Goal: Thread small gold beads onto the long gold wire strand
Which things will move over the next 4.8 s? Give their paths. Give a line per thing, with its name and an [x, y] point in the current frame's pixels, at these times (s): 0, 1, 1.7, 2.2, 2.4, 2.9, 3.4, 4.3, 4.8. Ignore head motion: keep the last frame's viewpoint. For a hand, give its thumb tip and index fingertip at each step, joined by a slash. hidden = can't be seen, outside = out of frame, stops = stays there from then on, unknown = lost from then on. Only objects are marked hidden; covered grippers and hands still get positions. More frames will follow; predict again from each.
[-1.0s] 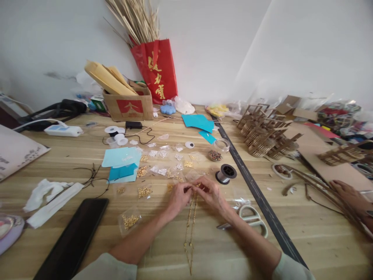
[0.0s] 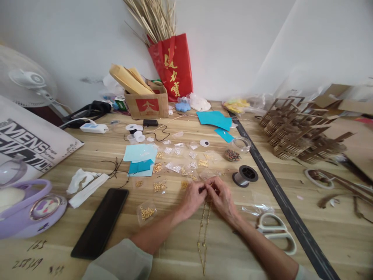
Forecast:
left hand: [207, 189]/[208, 197] [206, 184]/[204, 190] [206, 183]/[203, 190] [205, 184]/[202, 191] [204, 185]/[202, 192] [195, 181]/[193, 185] [169, 177]/[168, 182] stops

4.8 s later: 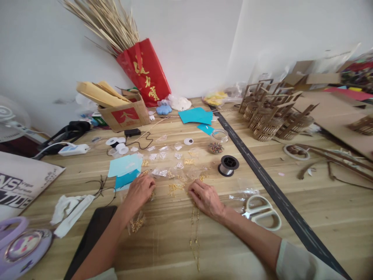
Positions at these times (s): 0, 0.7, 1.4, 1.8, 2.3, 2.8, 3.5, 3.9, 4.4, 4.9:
left hand: [152, 184]/[154, 189] [152, 185]/[154, 188] [171, 183]/[168, 183] [180, 182]/[178, 185] [187, 184]/[185, 182] stops

